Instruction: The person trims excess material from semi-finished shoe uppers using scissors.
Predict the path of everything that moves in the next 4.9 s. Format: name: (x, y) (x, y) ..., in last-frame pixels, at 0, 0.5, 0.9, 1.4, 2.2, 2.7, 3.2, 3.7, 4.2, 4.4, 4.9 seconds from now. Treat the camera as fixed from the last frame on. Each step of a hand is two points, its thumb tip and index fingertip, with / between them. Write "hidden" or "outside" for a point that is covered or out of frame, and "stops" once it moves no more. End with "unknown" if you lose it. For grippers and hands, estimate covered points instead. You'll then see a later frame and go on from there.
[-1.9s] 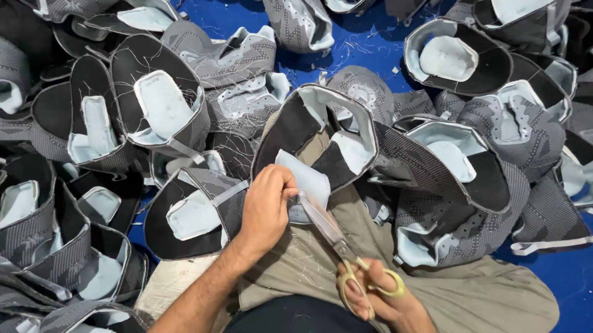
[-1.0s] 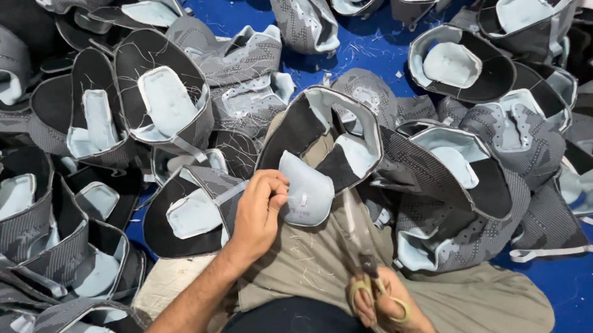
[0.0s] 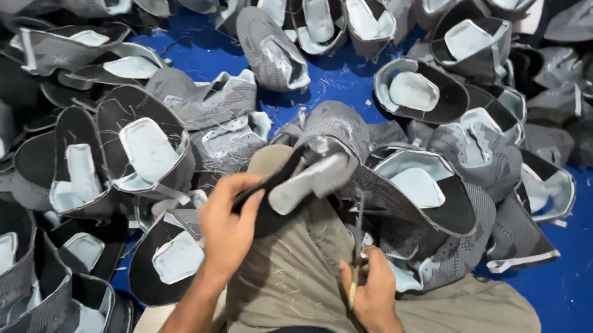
yellow-handled scissors: (357, 254) (365, 253) (333, 261) (313, 255) (322, 258) (325, 224) (345, 266) (328, 244) (339, 218) (350, 228) (350, 252)
gray knit shoe upper: (298, 176) (299, 189) (299, 187) (303, 187) (300, 183) (299, 190) (284, 172) (294, 189) (301, 186) (304, 185) hidden
left hand: (260, 193)/(252, 179) (271, 206)/(254, 180) (271, 203)/(267, 176) (263, 189)/(259, 186) (278, 199)/(273, 196) (268, 191)/(245, 171) (285, 224)/(282, 209) (265, 193)/(250, 182) (274, 198)/(261, 187) (276, 198)/(263, 187) (188, 206)/(180, 169)
right hand: (343, 262)/(362, 251) (345, 273)/(344, 278) (318, 290)/(322, 287) (335, 267)/(311, 281) (352, 270)/(322, 284) (343, 245)/(330, 260) (341, 303)/(332, 291) (317, 272)/(337, 270) (328, 238)/(359, 232) (335, 243)/(365, 249) (335, 270)/(356, 278)

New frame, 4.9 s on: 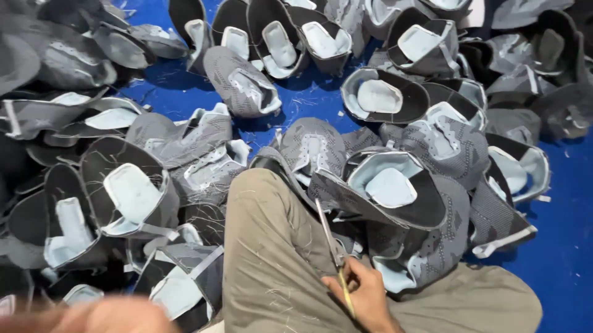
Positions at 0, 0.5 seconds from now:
yellow-handled scissors: (337, 259) (364, 265)
left hand: (150, 242)/(141, 207) (338, 202)/(337, 177)
right hand: (325, 280)/(347, 284) (344, 277)/(352, 280)

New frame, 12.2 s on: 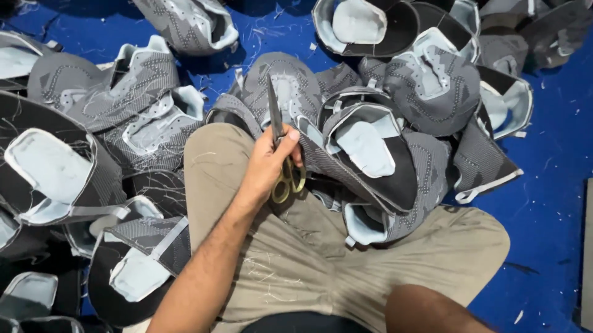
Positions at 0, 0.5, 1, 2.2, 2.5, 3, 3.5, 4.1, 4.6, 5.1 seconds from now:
yellow-handled scissors: (282, 148) (285, 147) (272, 150) (354, 178) (351, 182) (323, 195) (295, 182) (272, 215) (295, 172) (328, 209)
gray knit shoe upper: (352, 166) (352, 166) (352, 166) (324, 146) (316, 140) (254, 102) (248, 99) (198, 87) (216, 98) (257, 153)
gray knit shoe upper: hidden hidden hidden hidden (358, 138) (325, 120) (318, 119) (272, 109) (298, 88) (344, 75)
left hand: (295, 132)/(297, 138) (297, 133)/(298, 137) (277, 128)/(286, 137) (337, 154)/(322, 141) (289, 171)/(285, 144) (236, 136)/(221, 109) (233, 143)/(220, 121) (199, 147)/(190, 113) (209, 155)/(195, 113) (230, 217)/(248, 188)

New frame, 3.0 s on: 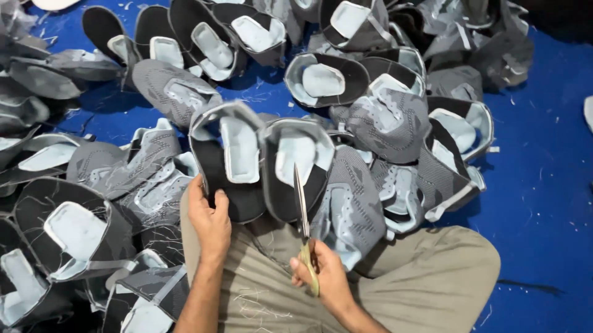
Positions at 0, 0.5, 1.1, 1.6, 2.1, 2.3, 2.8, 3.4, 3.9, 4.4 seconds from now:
yellow-handled scissors: (305, 233) (279, 225) (261, 257) (277, 215) (312, 245) (296, 251) (280, 266) (276, 265) (278, 264) (270, 262)
gray knit shoe upper: (230, 162) (224, 160) (186, 157) (197, 163) (235, 202) (232, 200) (236, 197) (240, 197) (240, 199) (243, 201)
gray knit shoe upper: (296, 166) (293, 167) (249, 165) (265, 145) (303, 129) stops
left hand: (221, 191)/(208, 171) (219, 198)/(207, 180) (192, 204)/(184, 178) (196, 210)/(184, 177) (219, 262)/(231, 234) (228, 251)/(211, 229) (228, 222)/(219, 217) (220, 217)/(214, 217) (213, 213)/(207, 206) (178, 217)/(183, 220)
right hand: (290, 261)/(298, 262) (271, 246)/(278, 250) (264, 281)/(263, 286) (270, 232)/(272, 243) (302, 270)/(304, 275) (297, 278)/(298, 284) (309, 279)/(295, 300) (305, 272)/(290, 295) (308, 271)/(292, 294) (294, 273)/(276, 289)

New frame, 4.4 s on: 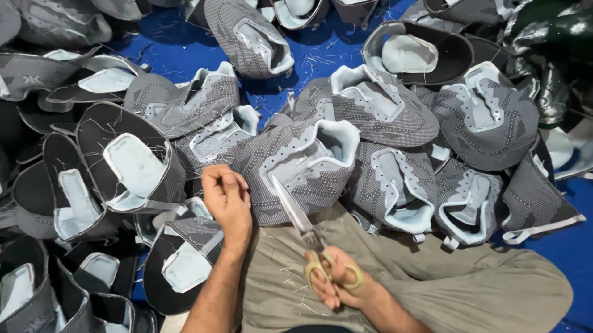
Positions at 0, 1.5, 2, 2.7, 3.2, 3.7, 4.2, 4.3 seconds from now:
yellow-handled scissors: (313, 240) (313, 254) (305, 236) (304, 238) (294, 225) (305, 240) (309, 214) (314, 226)
gray knit shoe upper: (296, 170) (285, 166) (285, 166) (284, 168) stops
left hand: (228, 171)/(232, 175) (263, 192)/(257, 168) (254, 181)/(256, 177) (254, 186)/(258, 182) (242, 174)/(242, 175) (275, 171)/(283, 155) (273, 160)/(273, 156) (270, 158)/(270, 153)
right hand: (340, 259)/(313, 268) (346, 276)/(319, 286) (335, 245)/(317, 273) (335, 246)/(318, 273) (321, 236)/(309, 262) (323, 259)/(317, 281) (332, 232)/(317, 254) (329, 245)/(321, 269)

